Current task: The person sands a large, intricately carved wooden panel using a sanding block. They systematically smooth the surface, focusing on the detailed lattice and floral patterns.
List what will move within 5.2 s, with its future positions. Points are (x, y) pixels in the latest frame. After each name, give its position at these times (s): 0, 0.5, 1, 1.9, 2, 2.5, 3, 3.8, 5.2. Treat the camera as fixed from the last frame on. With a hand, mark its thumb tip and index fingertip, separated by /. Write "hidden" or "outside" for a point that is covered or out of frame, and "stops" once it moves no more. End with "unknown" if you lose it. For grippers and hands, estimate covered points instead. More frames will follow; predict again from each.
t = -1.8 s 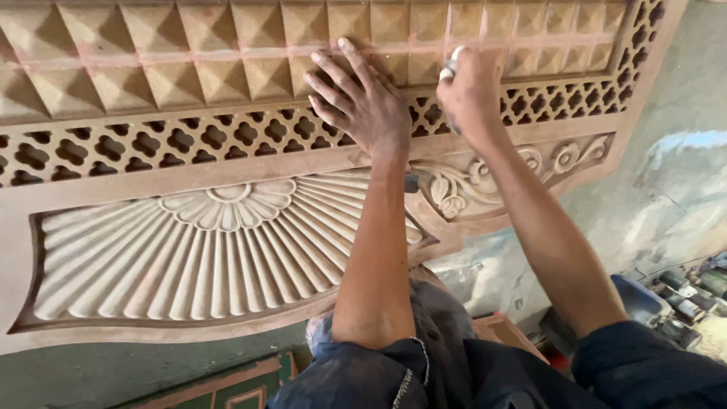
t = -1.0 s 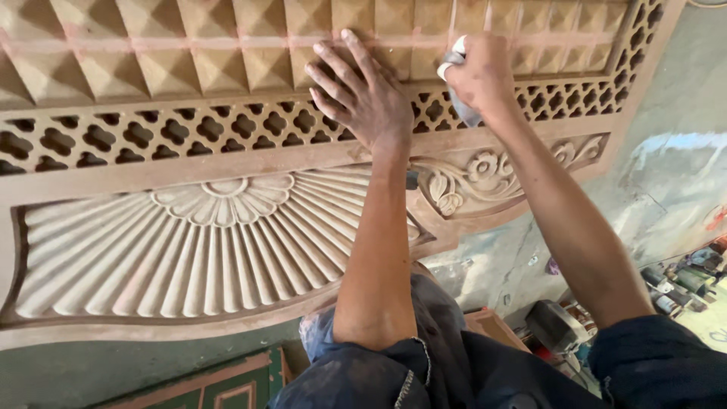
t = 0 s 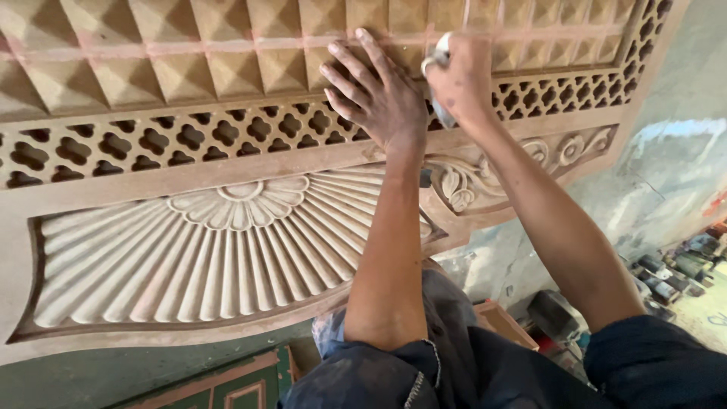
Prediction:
folded gray sandpaper: (437, 89) (465, 87) (491, 86) (489, 44) (485, 60) (447, 49) (440, 36) (440, 16) (437, 17)
left hand: (388, 60)/(358, 32) (408, 60)/(360, 44) (388, 62)/(357, 31) (387, 63)/(356, 34) (388, 61)/(356, 32) (387, 63)/(355, 34) (395, 64)/(358, 39) stops
right hand: (435, 54)/(436, 60) (441, 34)/(452, 12) (499, 65)/(500, 64) (489, 43)/(501, 35) (492, 60)/(498, 55) (440, 47)/(445, 52) (426, 33)/(439, 35) (433, 16)/(439, 4) (436, 32)/(438, 38)

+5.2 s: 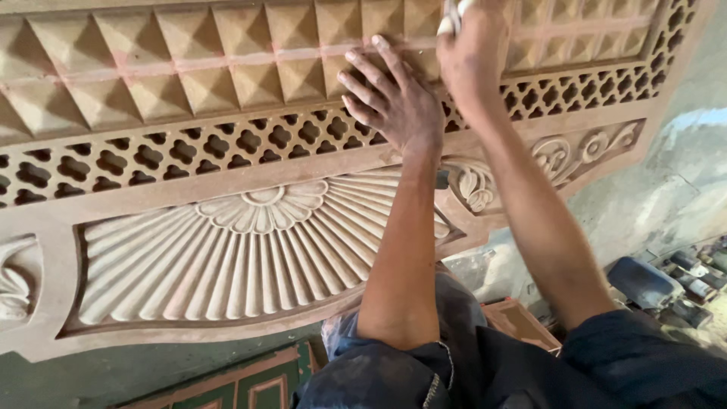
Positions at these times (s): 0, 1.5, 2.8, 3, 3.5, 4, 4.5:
folded gray sandpaper: (452, 18) (512, 118) outside outside outside (639, 384) (565, 292)
left hand: (409, 67)/(376, 41) (400, 67)/(366, 42) outside outside outside (645, 394)/(638, 349) (583, 305)/(583, 289)
right hand: (452, 33)/(453, 39) (543, 111)/(546, 95) outside outside (711, 401)/outside (668, 379)/(677, 392) (597, 298)/(591, 294)

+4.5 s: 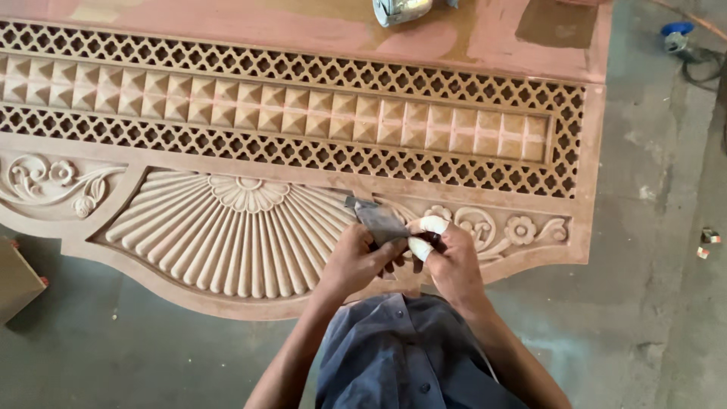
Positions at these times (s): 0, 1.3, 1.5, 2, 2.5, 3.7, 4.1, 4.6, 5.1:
folded gray sandpaper: (384, 225) (377, 212) (395, 235) (394, 293) (417, 283) (379, 140) (375, 144) (376, 130) (377, 144)
left hand: (400, 244)/(408, 239) (390, 200)/(390, 186) (414, 232)/(409, 207) (393, 272)/(393, 261) (396, 284)/(395, 278) (221, 108)/(199, 100) (222, 110)/(204, 101) stops
right hand: (414, 242)/(405, 234) (410, 195)/(407, 182) (423, 212)/(420, 202) (411, 254)/(408, 238) (408, 270)/(403, 268) (368, 126)/(373, 128) (368, 136)/(373, 138) (369, 129)/(375, 130) (374, 134)/(378, 134)

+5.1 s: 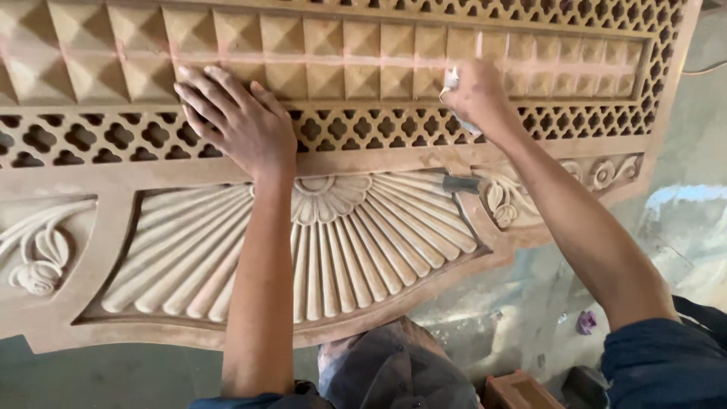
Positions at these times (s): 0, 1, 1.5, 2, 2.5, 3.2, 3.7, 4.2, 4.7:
folded gray sandpaper: (458, 100) (451, 52) (448, 52) (455, 24) (456, 45) (452, 70) (449, 87) (451, 83) (443, 78)
left hand: (252, 83)/(207, 67) (406, 80)/(393, 39) stops
right hand: (454, 86)/(459, 85) (444, 59)/(449, 65) (450, 43)/(450, 51) (449, 30)/(451, 33) (447, 40)/(446, 49) (451, 31)/(451, 38) (443, 62)/(450, 67) (445, 58)/(448, 77) (442, 60)/(449, 69)

